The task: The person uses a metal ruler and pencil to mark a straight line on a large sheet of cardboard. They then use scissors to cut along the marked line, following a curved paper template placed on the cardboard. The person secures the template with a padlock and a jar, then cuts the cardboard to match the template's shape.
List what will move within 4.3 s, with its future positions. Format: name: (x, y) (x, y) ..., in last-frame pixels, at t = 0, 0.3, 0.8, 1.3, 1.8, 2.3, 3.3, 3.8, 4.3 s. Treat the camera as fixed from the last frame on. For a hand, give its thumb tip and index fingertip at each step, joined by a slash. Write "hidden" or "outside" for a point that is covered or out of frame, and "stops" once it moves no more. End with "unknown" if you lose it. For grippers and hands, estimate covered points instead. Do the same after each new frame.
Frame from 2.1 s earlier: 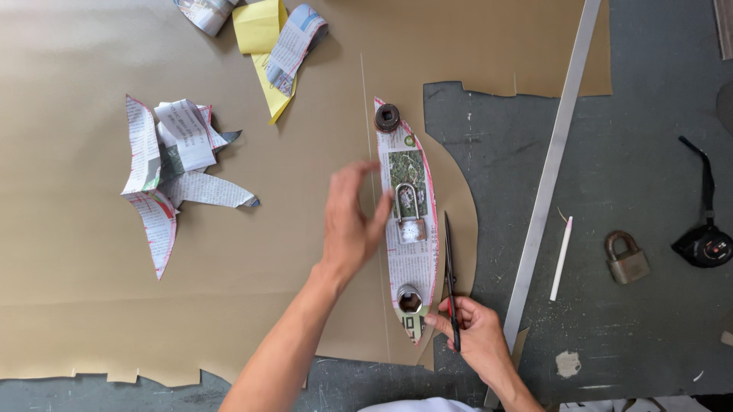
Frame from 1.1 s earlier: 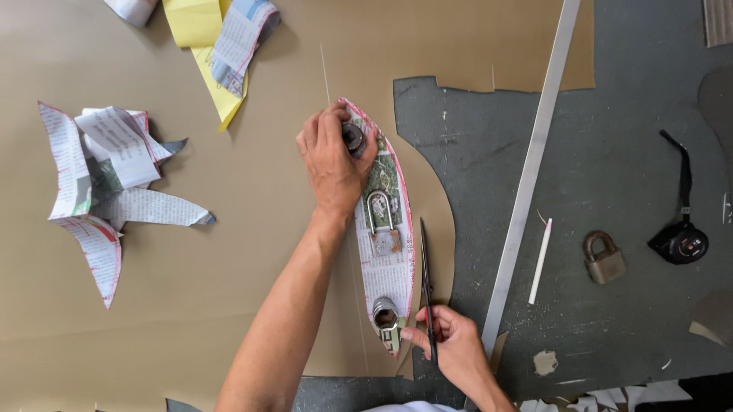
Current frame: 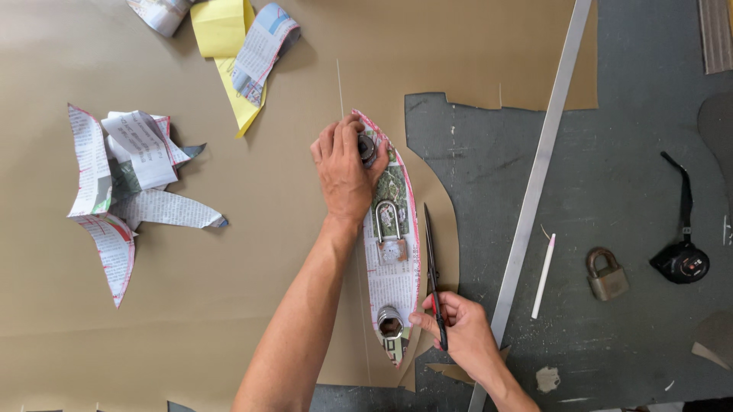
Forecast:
black scissors with red handle: (434, 277) (433, 263) (433, 261) (433, 261) (434, 259) (439, 251) (443, 225) (445, 215) (444, 200)
right hand: (412, 317)/(420, 311) (411, 301)/(419, 295) (411, 301)/(420, 297) (412, 299)/(421, 296) (413, 299)/(422, 295) (420, 294)/(430, 287) (428, 268)/(439, 260) (433, 259)/(445, 251) (437, 246)/(450, 237)

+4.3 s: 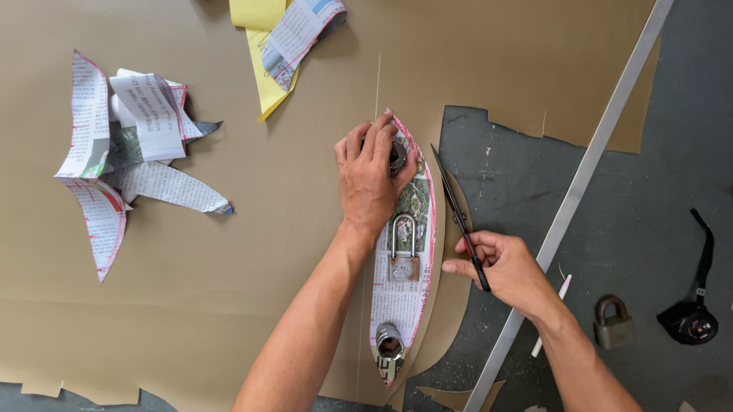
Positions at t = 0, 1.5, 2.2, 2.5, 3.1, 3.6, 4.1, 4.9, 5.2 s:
black scissors with red handle: (459, 219) (459, 190) (458, 181) (460, 180) (458, 171) (454, 163) (453, 159) (444, 145) (440, 138)
right hand: (445, 266)/(458, 258) (453, 241)/(462, 227) (455, 233)/(464, 219) (458, 230)/(468, 217) (457, 221)/(467, 208) (456, 214)/(466, 202) (456, 210)/(464, 195) (450, 196)/(457, 185) (447, 193)/(456, 180)

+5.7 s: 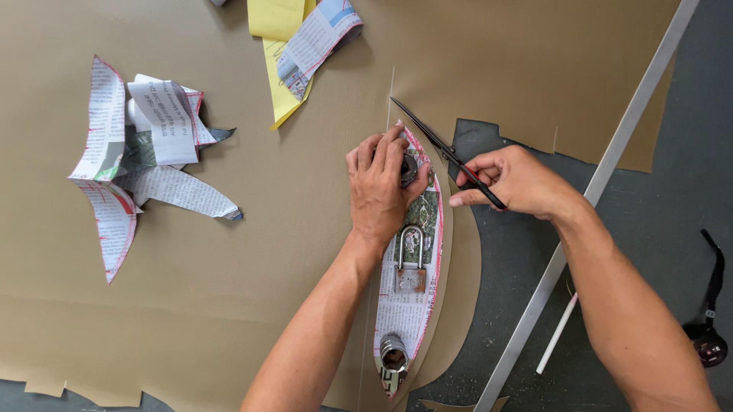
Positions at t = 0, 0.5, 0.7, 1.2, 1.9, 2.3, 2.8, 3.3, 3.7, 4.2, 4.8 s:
black scissors with red handle: (449, 153) (492, 302) (476, 385) (476, 387) outside outside outside outside outside outside outside
shiny silver socket: (392, 353) (392, 353) (392, 353) (392, 353) (392, 353) (395, 380) outside stops
dark metal socket: (408, 169) (413, 168) (408, 163) (426, 156) stops
left hand: (424, 167)/(403, 142) (430, 179)/(412, 142) (399, 191)/(411, 142) (406, 191)/(405, 143) (359, 398)/(364, 384) (384, 403)/(392, 360) outside/(360, 390) outside/(352, 396) outside/(352, 396) stops
right hand: (453, 204)/(463, 192) (478, 350)/(484, 328) outside/(470, 408) outside/(461, 411) outside outside outside outside outside outside outside

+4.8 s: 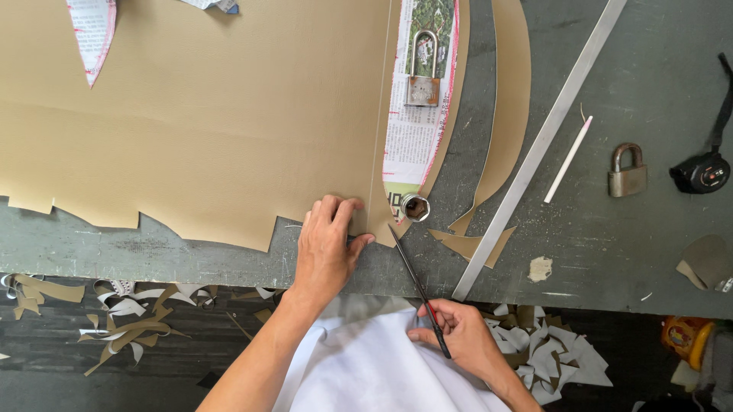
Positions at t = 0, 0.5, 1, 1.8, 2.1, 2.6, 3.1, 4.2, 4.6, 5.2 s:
black scissors with red handle: (419, 291) (414, 282) (406, 274) (394, 258) (390, 254) (385, 247) (382, 245) (382, 237) (377, 229) (388, 209)
left hand: (370, 238)/(360, 205) (369, 240)/(358, 206) (369, 241)/(355, 219) (365, 236)/(353, 219) (357, 229)/(355, 221) (356, 228)/(361, 221) (350, 235)/(361, 223) (346, 235)/(356, 227) (347, 235)/(356, 228) (345, 243)/(350, 233)
right hand: (410, 337)/(422, 323) (401, 329)/(415, 318) (392, 321)/(405, 309) (373, 303)/(384, 290) (366, 296)/(379, 283) (357, 286)/(371, 277) (352, 283)/(365, 275) (346, 274)/(361, 271) (347, 265)/(362, 269) (355, 247)/(366, 246)

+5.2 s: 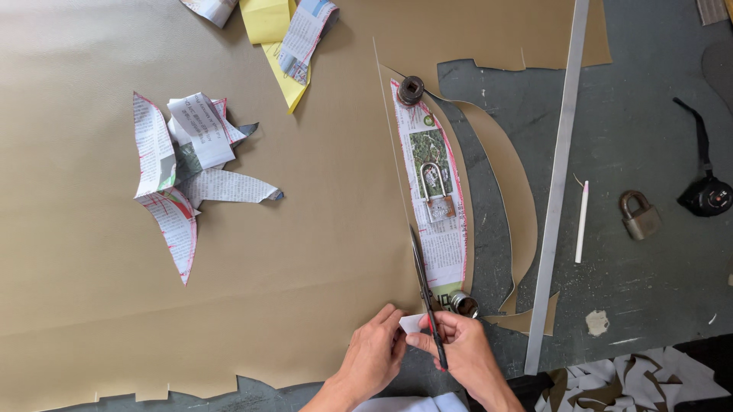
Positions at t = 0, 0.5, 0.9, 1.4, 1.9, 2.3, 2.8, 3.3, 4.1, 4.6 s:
black scissors with red handle: (426, 295) (426, 294) (425, 293) (424, 290) (422, 279) (420, 267) (419, 259) (417, 255) (412, 233) (410, 218)
right hand: (411, 340)/(419, 334) (409, 336)/(417, 330) (410, 336)/(417, 330) (408, 332)/(416, 327) (407, 318)/(415, 312) (403, 303)/(411, 301) (403, 298)/(411, 295) (401, 293)/(409, 291) (396, 269)/(404, 268) (391, 254)/(399, 253)

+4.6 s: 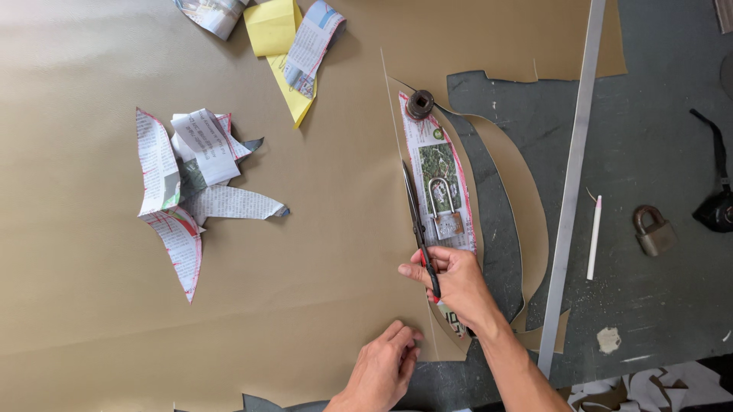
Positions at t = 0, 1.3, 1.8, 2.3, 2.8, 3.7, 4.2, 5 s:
black scissors with red handle: (420, 232) (417, 167) (409, 140) (400, 117) (400, 136) (585, 214) (598, 238) (725, 366)
shiny silver socket: (471, 324) (471, 324) (471, 324) (471, 324) (471, 324) (471, 324) (471, 324) (497, 263)
curved tan offcut strip: (523, 197) (523, 197) (523, 197) (523, 197) (523, 197) (566, 154) (589, 150) (612, 166)
left hand: (411, 352)/(417, 342) (411, 353)/(418, 342) (410, 352)/(417, 341) (409, 353)/(414, 341) (411, 356)/(416, 345) (421, 340)/(419, 329) (468, 343)/(454, 304) (466, 336)/(451, 294)
right hand: (401, 268)/(410, 267) (395, 212)/(404, 217) (392, 195)/(400, 199) (386, 180)/(394, 186) (386, 180)/(396, 183) (516, 196)/(526, 195) (524, 220)/(567, 185) (480, 271)/(480, 244)

